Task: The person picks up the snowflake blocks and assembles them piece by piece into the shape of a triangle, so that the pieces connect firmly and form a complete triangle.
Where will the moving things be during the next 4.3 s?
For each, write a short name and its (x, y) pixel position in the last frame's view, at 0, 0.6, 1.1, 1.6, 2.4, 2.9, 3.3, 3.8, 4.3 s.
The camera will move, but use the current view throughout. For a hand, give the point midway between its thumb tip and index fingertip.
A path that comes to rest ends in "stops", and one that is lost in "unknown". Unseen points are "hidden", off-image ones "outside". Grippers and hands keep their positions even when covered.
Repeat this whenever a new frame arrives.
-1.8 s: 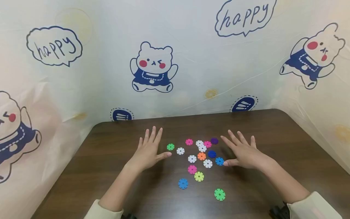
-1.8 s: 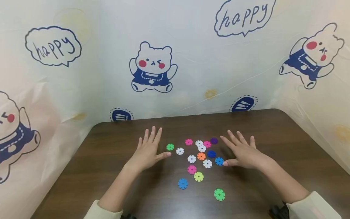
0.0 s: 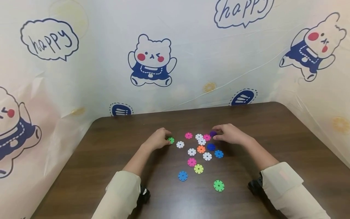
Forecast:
green snowflake block: hidden (171, 140) (173, 139) (172, 139) (180, 132) (186, 135) (188, 135) (189, 133) (181, 129)
purple snowflake block: hidden (213, 134) (213, 133) (213, 135) (201, 131) (194, 133) (194, 134) (195, 133) (188, 128)

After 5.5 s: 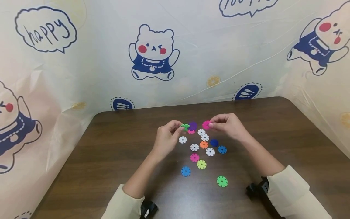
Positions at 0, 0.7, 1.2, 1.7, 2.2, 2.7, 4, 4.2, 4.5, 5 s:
pink snowflake block: (206, 125) (200, 126) (200, 126) (196, 123) (196, 123) (197, 124) (200, 127) (200, 127) (200, 127) (198, 129)
light blue snowflake block: (222, 150) (222, 150) (222, 150) (222, 150) (222, 149) (222, 145) (210, 127) (210, 126) (207, 125) (206, 128)
right hand: (205, 125) (198, 126) (198, 128) (210, 135) (217, 150) (218, 144) (207, 127) (207, 127) (205, 127) (204, 129)

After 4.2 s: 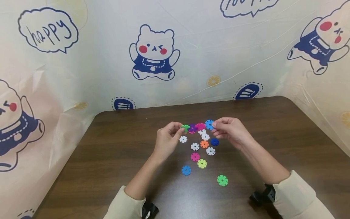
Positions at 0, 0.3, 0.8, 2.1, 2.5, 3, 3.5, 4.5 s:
green snowflake block: (185, 128) (186, 129) (184, 130) (178, 125) stops
purple snowflake block: (192, 128) (193, 129) (191, 130) (186, 126) stops
pink snowflake block: (200, 127) (200, 126) (199, 129) (194, 124) stops
light blue snowflake block: (209, 125) (207, 124) (206, 127) (201, 123) stops
dark blue snowflake block: (215, 142) (215, 142) (215, 142) (215, 142) (215, 142) (215, 142) (215, 141) (211, 124)
right hand: (207, 126) (205, 126) (204, 129) (204, 129) (205, 129) (209, 136) (212, 140) (211, 124)

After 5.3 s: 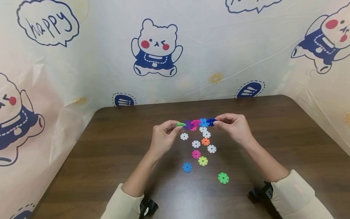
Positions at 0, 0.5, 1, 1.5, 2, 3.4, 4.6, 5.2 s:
green snowflake block: (180, 125) (179, 118) (167, 114) (162, 107) (156, 96) (180, 101) (180, 106) (177, 102)
purple snowflake block: (188, 125) (188, 118) (175, 115) (170, 110) (164, 102) (183, 108) (183, 112) (181, 109)
pink snowflake block: (196, 123) (195, 118) (183, 116) (178, 113) (170, 106) (186, 114) (185, 117) (183, 114)
light blue snowflake block: (204, 123) (203, 118) (192, 118) (185, 116) (177, 113) (190, 121) (187, 122) (185, 120)
dark blue snowflake block: (211, 122) (212, 118) (199, 117) (192, 118) (183, 117) (194, 125) (190, 126) (188, 124)
white snowflake block: (207, 134) (207, 134) (207, 134) (207, 134) (207, 134) (202, 124) (196, 124) (195, 122)
left hand: (177, 127) (179, 122) (193, 120) (186, 119) (177, 118) (187, 126) (184, 127) (183, 125)
right hand: (210, 122) (209, 118) (197, 118) (197, 121) (202, 131) (200, 123) (202, 137) (208, 148)

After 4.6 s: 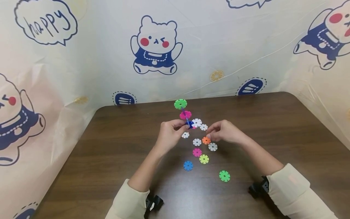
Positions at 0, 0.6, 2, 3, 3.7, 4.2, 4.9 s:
white snowflake block: (213, 147) (211, 147) (209, 123) (205, 126) (200, 123) stops
orange snowflake block: (206, 141) (206, 141) (206, 141) (206, 141) (204, 139) (206, 138) (207, 127)
right hand: (202, 135) (208, 146) (208, 123) (202, 126) (199, 138) (201, 140) (204, 127)

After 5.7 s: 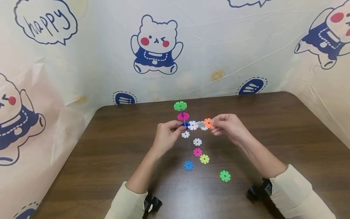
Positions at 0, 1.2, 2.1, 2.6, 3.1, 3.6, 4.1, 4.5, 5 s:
green snowflake block: (180, 106) (179, 112) (177, 104) (163, 93) (163, 92) (161, 92) (163, 92) (163, 95) (153, 92)
purple snowflake block: (182, 113) (181, 118) (177, 110) (165, 101) (165, 101) (162, 101) (165, 101) (165, 104) (156, 101)
pink snowflake block: (183, 117) (184, 121) (177, 113) (167, 107) (167, 107) (164, 107) (167, 107) (167, 109) (158, 107)
light blue snowflake block: (185, 122) (185, 125) (177, 117) (168, 115) (168, 115) (166, 115) (168, 115) (169, 117) (161, 115)
dark blue snowflake block: (186, 125) (186, 127) (176, 121) (169, 121) (169, 120) (167, 120) (168, 121) (169, 122) (162, 121)
white snowflake block: (193, 125) (193, 126) (184, 120) (178, 119) (178, 119) (175, 120) (177, 120) (178, 121) (170, 119)
white snowflake block: (200, 124) (201, 125) (191, 120) (186, 118) (186, 118) (183, 118) (186, 118) (186, 119) (179, 116)
orange snowflake block: (209, 123) (208, 124) (199, 120) (193, 119) (194, 118) (191, 118) (194, 119) (194, 121) (187, 117)
white snowflake block: (204, 128) (204, 128) (204, 128) (204, 128) (204, 127) (202, 120) (203, 119) (202, 120) (195, 115)
left hand: (181, 127) (181, 127) (184, 124) (181, 120) (180, 121) (178, 122) (180, 122) (182, 123) (174, 120)
right hand: (205, 123) (204, 124) (196, 121) (197, 119) (200, 127) (200, 120) (201, 119) (199, 120) (195, 114)

